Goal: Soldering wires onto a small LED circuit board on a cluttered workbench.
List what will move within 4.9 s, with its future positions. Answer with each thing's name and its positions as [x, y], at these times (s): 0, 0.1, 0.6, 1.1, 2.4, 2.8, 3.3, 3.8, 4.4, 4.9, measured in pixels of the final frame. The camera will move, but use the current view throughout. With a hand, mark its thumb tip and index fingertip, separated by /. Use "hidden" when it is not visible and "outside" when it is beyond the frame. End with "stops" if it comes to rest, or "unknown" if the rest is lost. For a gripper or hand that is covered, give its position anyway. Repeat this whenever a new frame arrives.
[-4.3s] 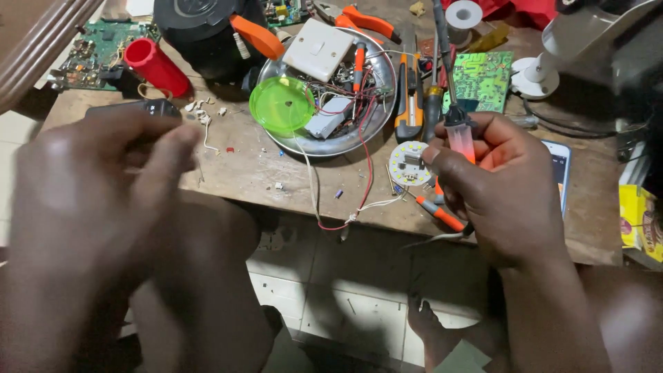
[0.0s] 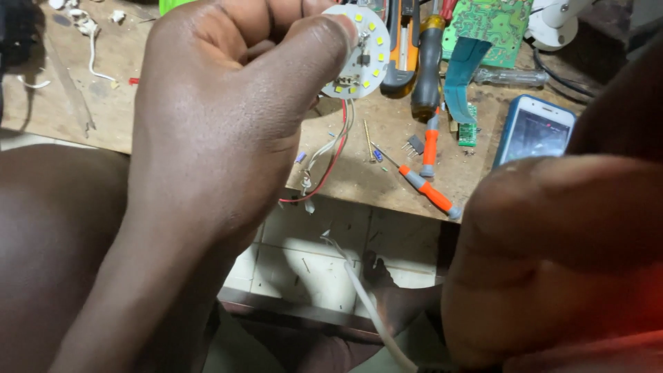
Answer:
round white LED board with wires: [350, 52] [341, 55] [325, 23] [348, 31] [344, 54] [352, 57] [345, 57] [344, 58] [345, 61] [347, 63]
soldering iron with glowing handle: hidden hidden [581, 200] [551, 148] [503, 175] [506, 179] [500, 183] stops
left hand: [332, 48]/[350, 62] [326, 51]/[345, 64] [299, 6]/[327, 11] [331, 16]/[354, 24] [350, 51]/[348, 33] [350, 56]/[358, 43] [350, 60]/[358, 46] [349, 62]/[357, 47] [349, 66]/[357, 53] [353, 67]/[357, 52]
right hand: [624, 199]/outside [580, 203]/[619, 207] unknown

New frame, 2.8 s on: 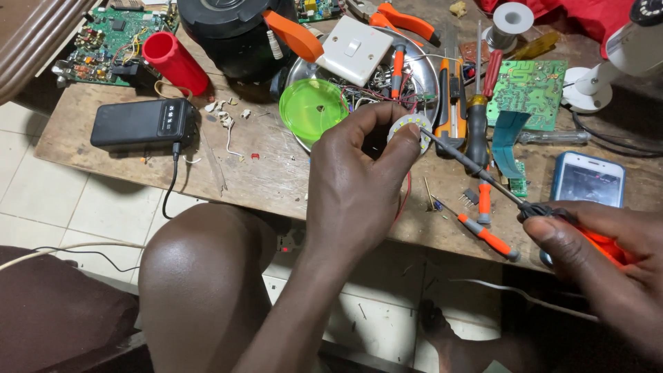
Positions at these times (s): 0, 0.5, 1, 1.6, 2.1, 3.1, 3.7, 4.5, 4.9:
round white LED board with wires: [410, 136] [407, 137] [407, 138] [407, 139] [409, 140] [421, 137] [432, 142] [448, 158] [448, 160]
soldering iron with glowing handle: [536, 212] [530, 215] [528, 217] [528, 219] [531, 219] [657, 165] outside outside outside
left hand: [411, 136]/[413, 127] [412, 138]/[414, 129] [411, 140]/[413, 130] [412, 142]/[414, 133] [414, 143]/[414, 133] [424, 136]/[422, 132] [433, 141]/[432, 134] [452, 163]/[450, 154] [453, 165]/[451, 160]
right hand: [536, 230]/[532, 249] [530, 231]/[533, 272] [528, 234]/[533, 278] [525, 234]/[532, 275] [527, 238]/[526, 258] [603, 219]/[649, 197] [622, 210]/outside [621, 212]/[657, 200] [624, 208]/[658, 197]

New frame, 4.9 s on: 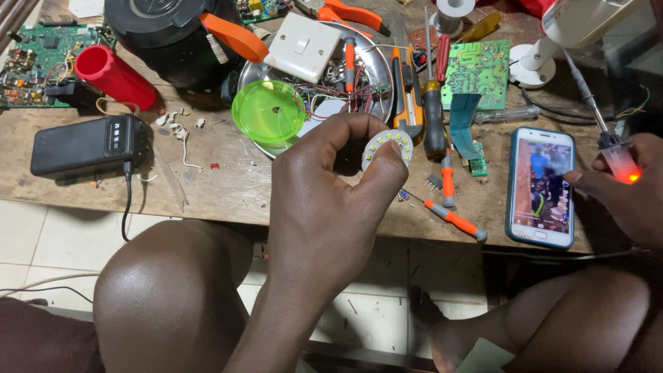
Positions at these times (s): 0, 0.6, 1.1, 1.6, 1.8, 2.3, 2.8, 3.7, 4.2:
soldering iron with glowing handle: [611, 141] [610, 143] [608, 150] [620, 141] [628, 135] [625, 137] [650, 128] [605, 150] [604, 151]
right hand: [577, 178]/[606, 164] [591, 169]/[612, 161] [582, 195]/[607, 178] [588, 171]/[605, 176] [597, 162]/[608, 167] [595, 163]/[594, 184] [614, 143]/[596, 164] [561, 181]/[577, 173] [567, 177]/[576, 155]

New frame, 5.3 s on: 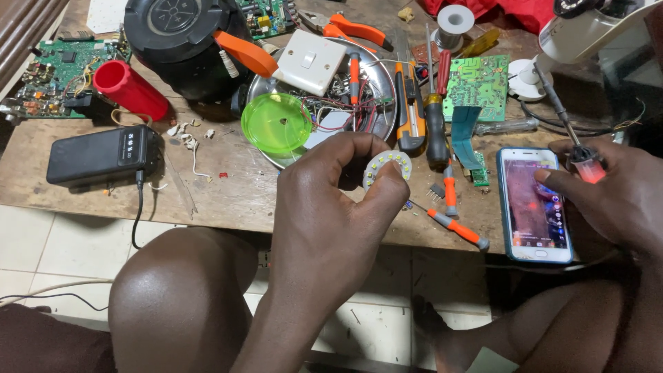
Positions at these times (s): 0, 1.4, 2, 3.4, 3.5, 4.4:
round white LED board with wires: [387, 171] [356, 157] [357, 159] [354, 156] stops
soldering iron with glowing handle: [582, 155] [443, 199] [452, 166] [446, 175] [432, 186] [476, 164]
small orange and grey screwdriver: [458, 228] hidden hidden [453, 148] [455, 142] [455, 142]
left hand: [392, 175]/[390, 170] [361, 159]/[358, 152] [360, 164]/[357, 152] [356, 158]/[351, 144] stops
right hand: [548, 181]/[566, 159] [442, 230]/[454, 211] [444, 184]/[463, 175] [427, 192]/[449, 198] [409, 209]/[435, 210] [455, 186]/[466, 182]

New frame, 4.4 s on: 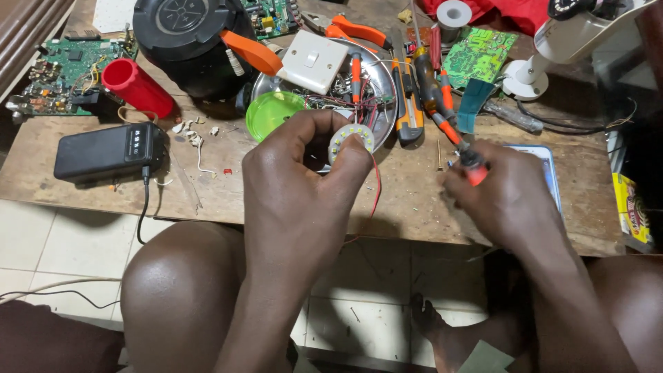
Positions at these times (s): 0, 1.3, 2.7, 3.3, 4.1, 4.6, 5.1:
round white LED board with wires: [351, 144] [301, 133] [302, 134] [316, 139] [385, 161] [400, 173] [394, 173]
soldering iron with glowing handle: [469, 159] [354, 194] [381, 177] [494, 128] [476, 146] [471, 147] [456, 150]
left hand: [354, 147]/[351, 135] [297, 132]/[299, 122] [298, 134]/[300, 122] [312, 137]/[314, 125] [372, 158]/[382, 147] [392, 169]/[401, 164] [391, 170]/[399, 165]
right hand: [450, 180]/[460, 176] [342, 220]/[351, 201] [369, 199]/[374, 202] [453, 153]/[465, 156] [447, 170]/[432, 171] [431, 177]/[428, 167] [415, 179]/[416, 172]

